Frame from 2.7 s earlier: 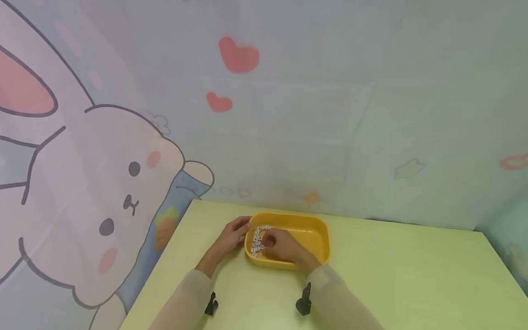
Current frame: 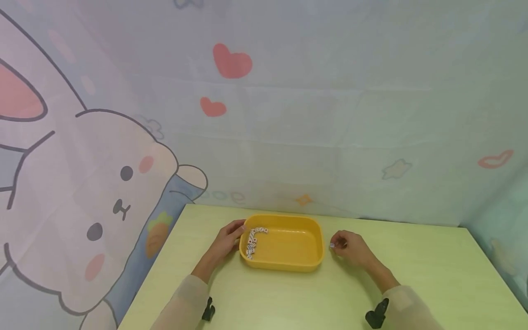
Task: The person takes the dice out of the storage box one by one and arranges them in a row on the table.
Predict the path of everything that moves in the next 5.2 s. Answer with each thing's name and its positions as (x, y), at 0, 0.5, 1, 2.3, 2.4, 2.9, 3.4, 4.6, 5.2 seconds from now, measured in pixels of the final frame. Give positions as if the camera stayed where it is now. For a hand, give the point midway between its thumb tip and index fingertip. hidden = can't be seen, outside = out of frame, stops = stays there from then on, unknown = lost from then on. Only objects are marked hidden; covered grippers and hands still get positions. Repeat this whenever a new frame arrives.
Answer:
small white die: hidden hidden hidden (265, 232) (265, 232) (265, 234) (267, 241) (270, 236) (312, 233)
right hand: (327, 242) (325, 246) (323, 234) (265, 227) (265, 228) (262, 233) (266, 237) (266, 233) (304, 231)

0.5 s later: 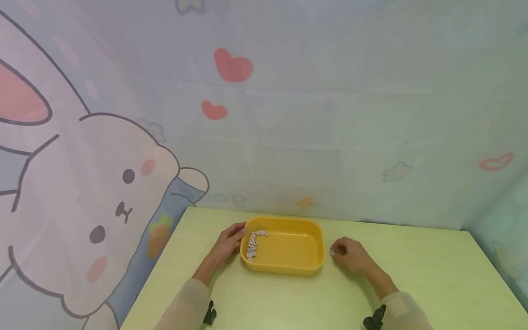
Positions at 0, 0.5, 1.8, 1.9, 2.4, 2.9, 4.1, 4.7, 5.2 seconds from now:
small white die: hidden hidden (266, 234) (266, 234) (266, 236) (268, 243) (271, 238) (313, 235) (339, 246)
right hand: (326, 248) (324, 235) (266, 229) (266, 230) (264, 235) (267, 239) (267, 235) (305, 233) (332, 243)

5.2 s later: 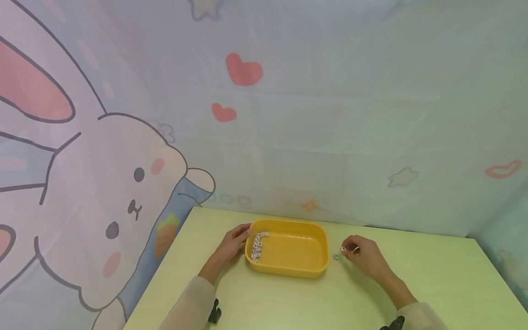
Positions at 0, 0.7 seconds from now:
small white die: (343, 248) (340, 259)

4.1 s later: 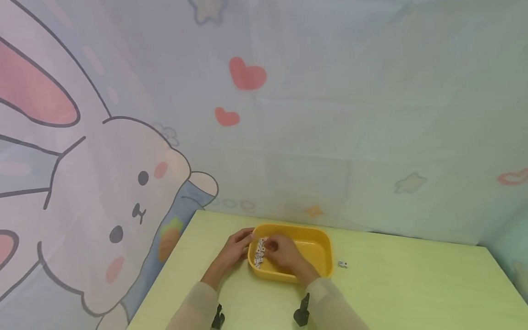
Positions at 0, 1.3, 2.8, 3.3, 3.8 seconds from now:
small white die: hidden (264, 250) (282, 238) (332, 238) (354, 257)
right hand: (263, 245) (265, 246) (278, 235) (324, 234) (345, 253)

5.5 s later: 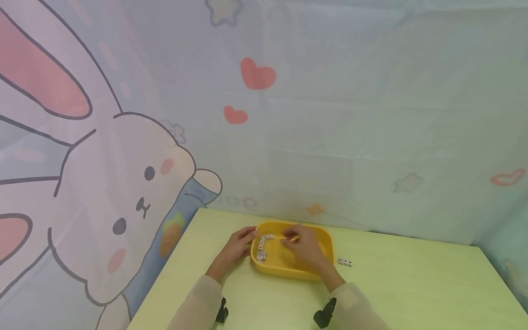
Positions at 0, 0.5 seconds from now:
right hand: (279, 233) (264, 245)

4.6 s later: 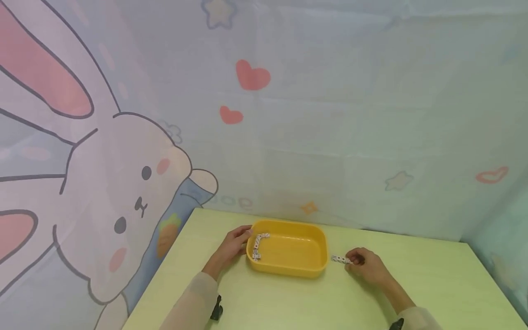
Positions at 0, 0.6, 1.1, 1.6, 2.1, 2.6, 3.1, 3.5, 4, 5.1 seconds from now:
small white die: hidden hidden hidden hidden (268, 234) (269, 237) (269, 239) (269, 242) (270, 243) (272, 247)
right hand: (339, 257) (339, 256) (341, 250) (309, 230) (274, 230) (264, 232) (264, 236) (267, 240) (268, 240) (271, 244)

